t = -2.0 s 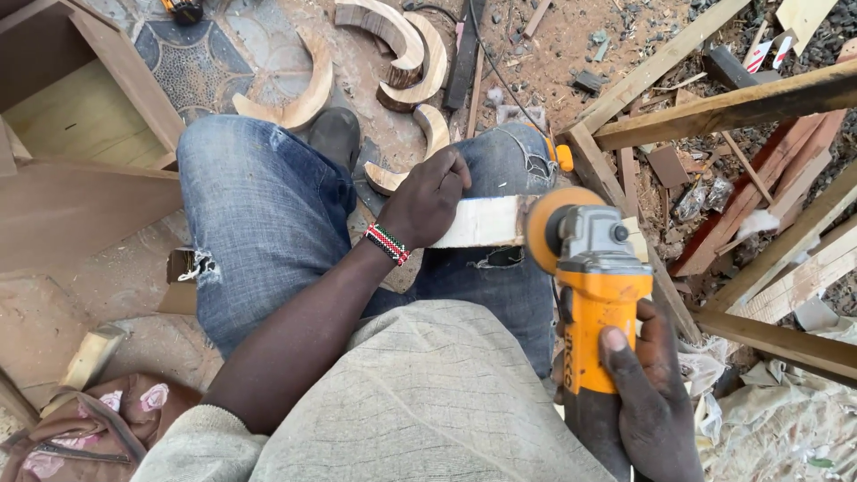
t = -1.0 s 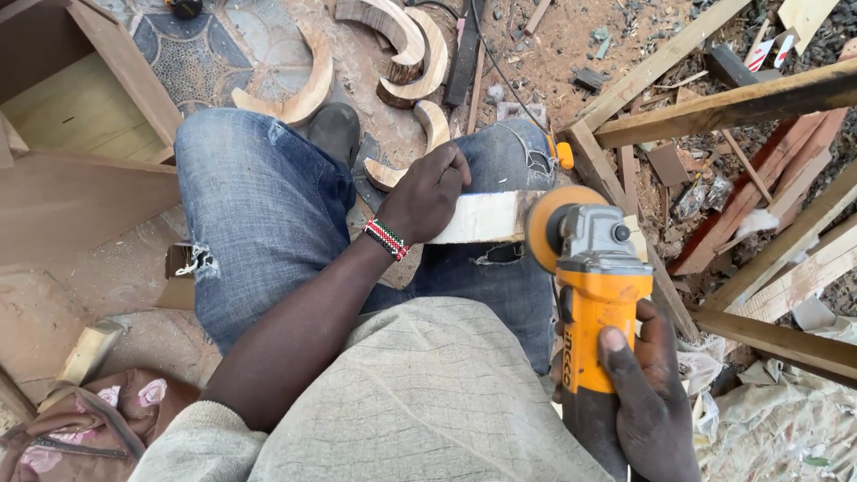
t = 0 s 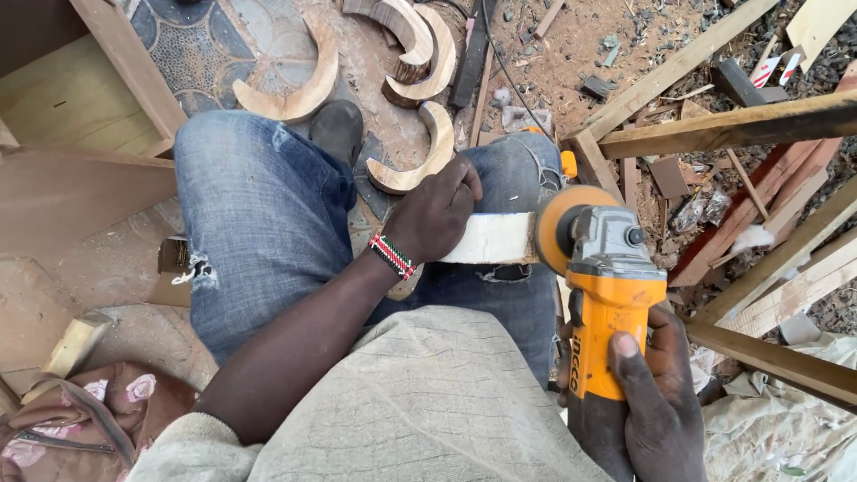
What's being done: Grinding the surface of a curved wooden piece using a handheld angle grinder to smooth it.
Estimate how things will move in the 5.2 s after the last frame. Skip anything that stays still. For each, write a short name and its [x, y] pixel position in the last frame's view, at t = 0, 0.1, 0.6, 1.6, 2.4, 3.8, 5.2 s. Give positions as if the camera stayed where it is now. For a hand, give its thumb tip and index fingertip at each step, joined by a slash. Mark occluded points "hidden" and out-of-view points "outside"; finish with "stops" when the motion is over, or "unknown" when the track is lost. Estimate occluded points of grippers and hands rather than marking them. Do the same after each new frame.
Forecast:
orange angle grinder: [607, 319] [610, 316] [610, 308] [603, 327] [612, 337] [604, 349] [614, 327]
right hand: [624, 345]/[624, 302] [626, 344]/[626, 298] [626, 338]/[628, 293] [617, 356]/[620, 306] [622, 370]/[625, 322] [613, 382]/[620, 332] [625, 358]/[631, 312]

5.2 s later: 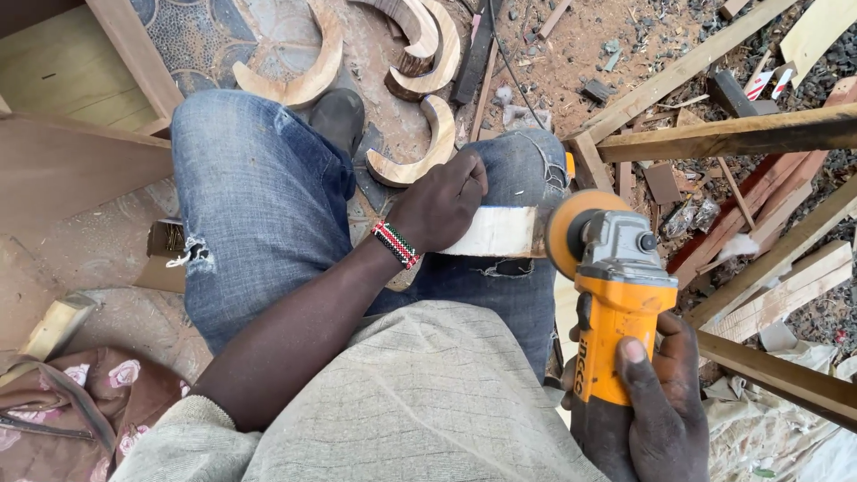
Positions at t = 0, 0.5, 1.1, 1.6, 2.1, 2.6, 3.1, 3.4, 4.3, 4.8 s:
orange angle grinder: [617, 321] [599, 317] [632, 317] [615, 322] [613, 318] [582, 325] [568, 326] [603, 323] [603, 316] [607, 315]
curved pale wooden piece: [512, 232] [505, 235] [519, 228] [515, 226] [511, 230] [485, 232] [466, 226] [502, 225] stops
right hand: [629, 352]/[634, 308] [617, 347]/[622, 298] [655, 344]/[645, 306] [633, 348]/[627, 305] [631, 346]/[631, 303] [606, 350]/[604, 303] [589, 354]/[581, 303] [621, 352]/[614, 301] [626, 345]/[616, 302] [635, 340]/[624, 300]

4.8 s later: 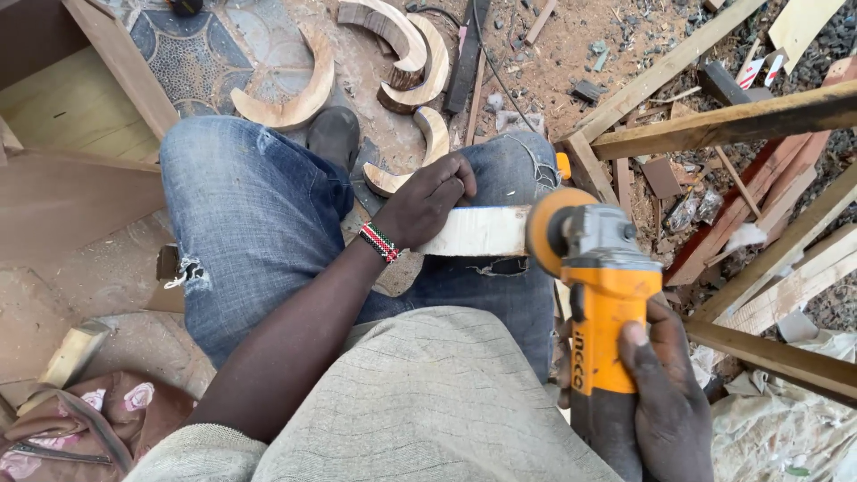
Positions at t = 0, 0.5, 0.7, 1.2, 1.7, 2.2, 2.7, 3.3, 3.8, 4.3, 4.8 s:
orange angle grinder: [607, 309] [613, 315] [583, 330] [571, 344] [567, 347] [561, 345] [557, 342] [570, 327] [576, 324] [580, 311] [576, 303]
curved pale wooden piece: [498, 230] [499, 228] [480, 229] [480, 224] [479, 224] [503, 209] [504, 205] [472, 230] [474, 230] [481, 233] [475, 237]
right hand: [635, 332]/[624, 294] [637, 339]/[628, 299] [602, 358]/[596, 307] [591, 369]/[588, 317] [591, 374]/[586, 320] [585, 374]/[578, 322] [581, 373]/[577, 318] [596, 355]/[596, 310] [601, 349]/[598, 304] [602, 335]/[602, 291] [595, 331]/[596, 283]

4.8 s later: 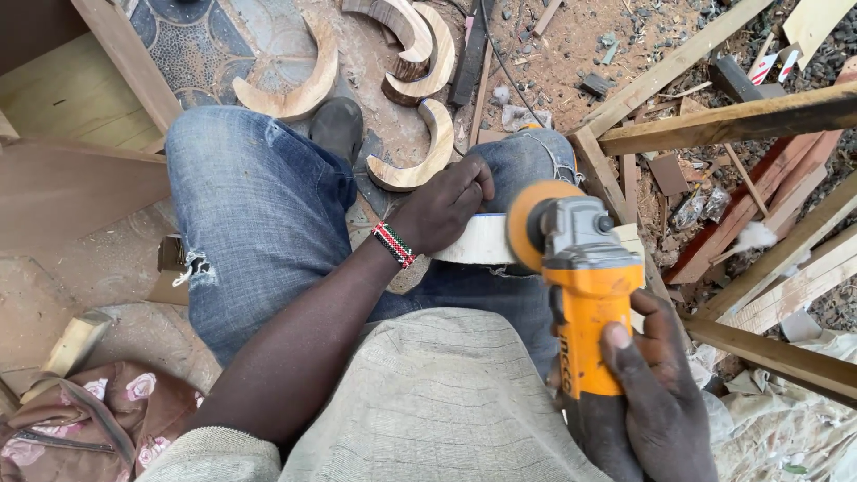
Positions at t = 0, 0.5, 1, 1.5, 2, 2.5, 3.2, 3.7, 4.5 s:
orange angle grinder: [593, 309] [619, 317] [730, 380] [675, 391] [674, 377] [685, 369] [672, 287] [670, 304] [672, 287]
curved pale wooden piece: [490, 238] [507, 238] [522, 226] [536, 229] [542, 228] [546, 236] [526, 234] stops
left hand: [478, 187]/[484, 196] [476, 184]/[483, 194] [478, 186]/[482, 184] [526, 205]/[483, 205] [564, 231]/[500, 203] [533, 203]/[478, 229] [502, 183]/[481, 220] stops
right hand: [613, 339]/[613, 289] [648, 342]/[640, 300] [745, 415]/[725, 336] [699, 387]/[665, 349] [700, 373]/[670, 335] [697, 343]/[678, 323] [621, 279]/[666, 227] [658, 254]/[684, 238] [642, 249]/[678, 216]

